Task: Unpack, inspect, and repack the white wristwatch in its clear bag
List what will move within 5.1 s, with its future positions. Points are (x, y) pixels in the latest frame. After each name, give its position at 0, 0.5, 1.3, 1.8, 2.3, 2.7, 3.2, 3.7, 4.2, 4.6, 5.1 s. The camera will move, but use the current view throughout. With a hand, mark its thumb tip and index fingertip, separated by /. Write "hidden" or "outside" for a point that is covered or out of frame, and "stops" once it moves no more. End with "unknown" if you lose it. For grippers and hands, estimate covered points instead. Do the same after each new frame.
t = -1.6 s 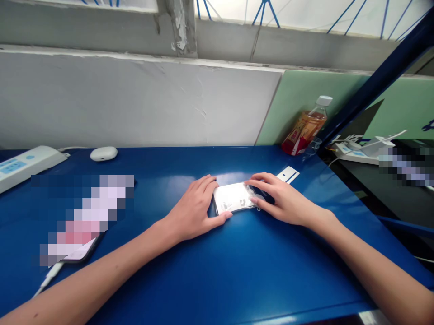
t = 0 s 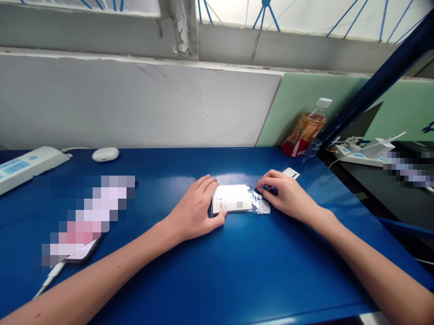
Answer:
white wristwatch: hidden hidden (258, 193) (275, 189) (291, 174) (279, 176) (260, 173) (244, 164) (240, 170) stops
left hand: (224, 211)/(223, 187) (229, 214)/(224, 185) (228, 208)/(224, 185) (229, 214)/(221, 191) (227, 210)/(222, 182) (251, 203)/(251, 185) (270, 191)/(273, 201) (257, 172)/(268, 186) (248, 174)/(261, 189) stops
right hand: (261, 190)/(256, 192) (253, 204)/(247, 196) (263, 201)/(257, 187) (272, 196)/(268, 189) (290, 160)/(288, 169) (286, 167)/(273, 169) (267, 153)/(253, 158) (243, 127)/(219, 135) (241, 133)/(216, 141) (238, 136)/(216, 152) (244, 131)/(220, 147)

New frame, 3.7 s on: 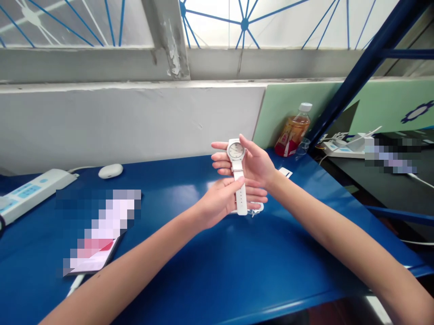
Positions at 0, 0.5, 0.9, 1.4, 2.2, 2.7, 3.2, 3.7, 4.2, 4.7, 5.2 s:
white wristwatch: (238, 170) (236, 175) (236, 177) (237, 174) (240, 168) (242, 157) (239, 174) (239, 174) (239, 174) (239, 174) (232, 164)
left hand: (250, 176)/(261, 188) (243, 178)/(256, 191) (245, 179)/(256, 192) (244, 181)/(256, 192) (244, 178)/(255, 191) (245, 170)/(253, 176) (249, 175)/(261, 193) (247, 176)/(258, 193) (246, 175)/(259, 194) (246, 176)/(259, 195) (241, 171)/(245, 178)
right hand: (234, 138)/(214, 147) (233, 142)/(212, 152) (231, 145)/(213, 162) (236, 140)/(215, 157) (238, 140)/(219, 149) (244, 131)/(218, 146) (237, 138)/(214, 157) (244, 129)/(214, 153) (244, 130)/(215, 153) (244, 130)/(215, 152) (242, 157)/(233, 162)

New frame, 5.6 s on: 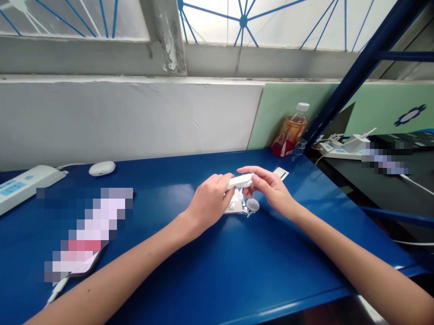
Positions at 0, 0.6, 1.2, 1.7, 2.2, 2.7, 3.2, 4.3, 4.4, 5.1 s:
white wristwatch: (240, 181) (251, 184) (251, 189) (247, 192) (244, 195) (244, 196) hidden hidden hidden hidden
clear plastic bag with white card insert: (234, 203) (236, 200) (226, 195) stops
left hand: (233, 186)/(236, 188) (239, 208)/(236, 184) (226, 209)/(226, 186) (226, 209)/(227, 189) stops
right hand: (250, 177)/(239, 175) (257, 173)/(252, 180) (254, 178)/(249, 183) (251, 184)/(245, 186) (246, 188)/(244, 186) (248, 191)/(242, 188) (242, 203)/(236, 192) (243, 204)/(236, 191) (243, 207)/(235, 191) (242, 211)/(234, 192)

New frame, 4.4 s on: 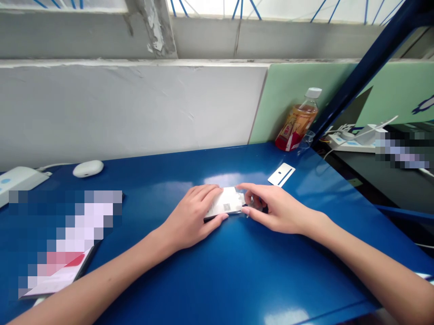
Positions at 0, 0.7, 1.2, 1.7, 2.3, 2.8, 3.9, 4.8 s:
clear plastic bag with white card insert: (227, 201) (226, 202) (226, 202) (225, 201) (226, 200) (224, 202) (225, 203) (238, 198)
right hand: (244, 210)/(235, 192) (243, 216)/(234, 194) (257, 185)/(251, 180) (247, 203)/(241, 189) (241, 204)/(236, 193) (239, 205)/(228, 198) (236, 212)/(227, 196) (256, 182)/(253, 186)

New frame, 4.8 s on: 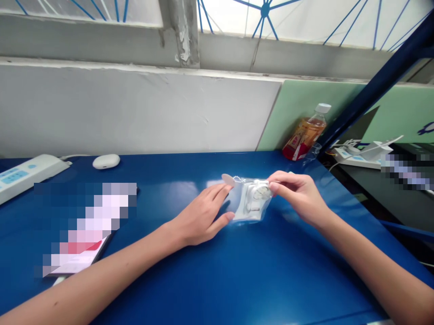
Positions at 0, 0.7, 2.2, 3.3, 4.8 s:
white wristwatch: (257, 197) (243, 206) (241, 203) (241, 194) (243, 197)
clear plastic bag with white card insert: (249, 200) (242, 215) (242, 210) (238, 198) (241, 200)
left hand: (233, 213)/(235, 189) (238, 240)/(239, 191) (237, 233)/(235, 190) (225, 205)/(228, 187) (231, 209)/(234, 194)
right hand: (267, 186)/(264, 189) (254, 193)/(249, 187) (257, 232)/(247, 184) (257, 203)/(252, 187) (257, 216)/(248, 188)

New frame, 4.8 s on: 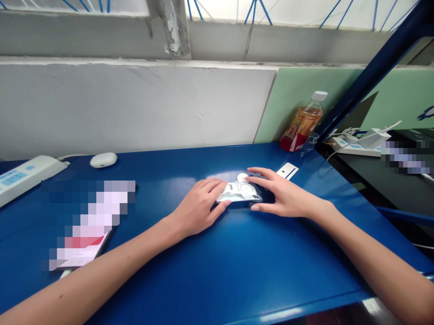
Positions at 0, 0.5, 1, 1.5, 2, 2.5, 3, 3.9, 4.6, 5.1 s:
left hand: (228, 201)/(230, 187) (223, 199)/(227, 176) (230, 207)/(228, 183) (229, 205)/(224, 183) (231, 211)/(229, 184) (233, 213)/(231, 186) (229, 210)/(228, 187) (233, 209)/(226, 188) stops
right hand: (254, 206)/(244, 181) (256, 188)/(248, 178) (255, 199)/(246, 179) (253, 208)/(246, 179) (253, 199)/(245, 182) (257, 194)/(244, 185) (261, 188)/(251, 181) (251, 201)/(244, 192) (263, 190)/(255, 181) (249, 199)/(244, 191)

